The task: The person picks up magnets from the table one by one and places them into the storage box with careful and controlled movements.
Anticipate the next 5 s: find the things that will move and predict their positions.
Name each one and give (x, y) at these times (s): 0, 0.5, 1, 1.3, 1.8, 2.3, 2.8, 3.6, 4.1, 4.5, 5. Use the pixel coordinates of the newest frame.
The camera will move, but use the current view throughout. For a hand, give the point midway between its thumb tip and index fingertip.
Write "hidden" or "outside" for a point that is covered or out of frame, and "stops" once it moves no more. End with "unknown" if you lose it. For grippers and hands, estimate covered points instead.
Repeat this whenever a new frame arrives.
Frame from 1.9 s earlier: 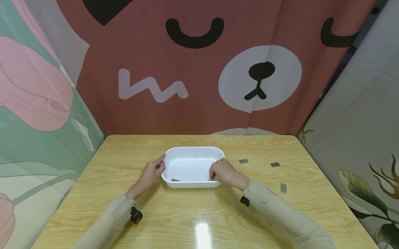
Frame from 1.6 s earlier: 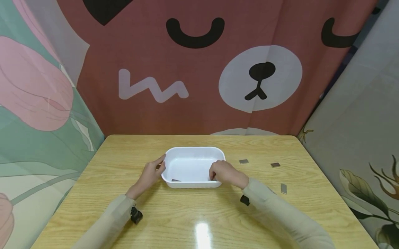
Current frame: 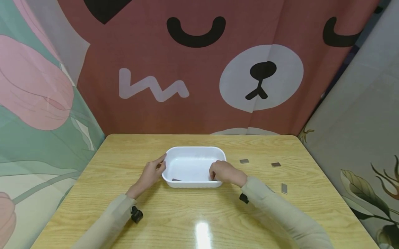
right hand: (214, 178) (215, 178) (214, 177) (213, 176) (212, 176) (212, 176) (212, 175) (212, 174) (211, 173) (212, 171) (213, 170)

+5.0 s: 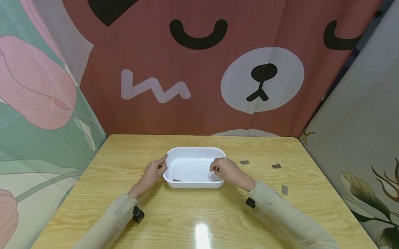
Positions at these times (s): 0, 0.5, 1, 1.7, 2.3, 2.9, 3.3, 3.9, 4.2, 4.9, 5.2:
right hand: (214, 171) (215, 170) (216, 169) (220, 167) (223, 164) (227, 163) (230, 164) (232, 164) (235, 165) (238, 166) (239, 166)

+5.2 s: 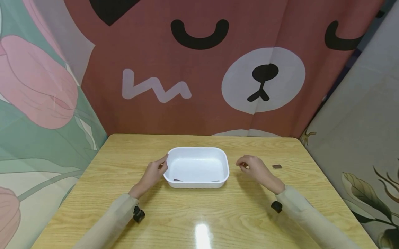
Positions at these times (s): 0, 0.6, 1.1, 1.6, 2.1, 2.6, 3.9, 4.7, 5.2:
right hand: (240, 166) (243, 167) (246, 168) (247, 169) (249, 170) (253, 170) (265, 171) (271, 173) (274, 179)

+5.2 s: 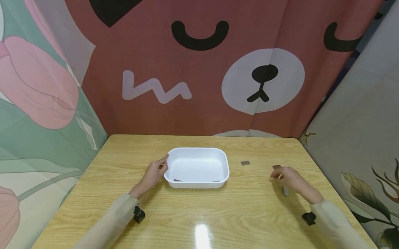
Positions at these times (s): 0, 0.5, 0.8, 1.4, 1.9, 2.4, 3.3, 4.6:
right hand: (274, 179) (279, 185) (281, 188) (288, 190) (285, 192) stops

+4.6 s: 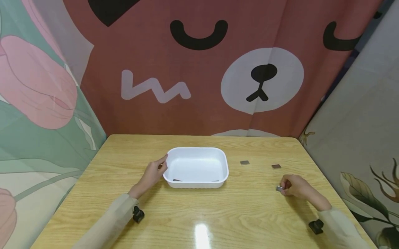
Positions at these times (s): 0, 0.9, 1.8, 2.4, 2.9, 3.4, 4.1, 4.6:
small flat gray rectangular magnet: (280, 189) (278, 186) (274, 184) (273, 184) (272, 183) (269, 183) (268, 182) (265, 179)
right hand: (284, 190) (282, 187) (278, 185) (276, 184) (275, 183) (273, 183) (271, 181) (269, 179)

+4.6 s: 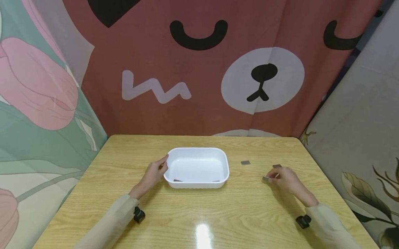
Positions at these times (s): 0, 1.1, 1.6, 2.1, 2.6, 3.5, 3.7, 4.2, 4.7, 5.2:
small flat gray rectangular magnet: (266, 179) (261, 176) (258, 174) (257, 172) (255, 170) (251, 168) (250, 167) (248, 167) (245, 166) (241, 165)
right hand: (270, 179) (264, 176) (263, 174) (261, 172) (259, 170) (255, 168) (254, 168) (252, 167) (249, 166) (244, 165)

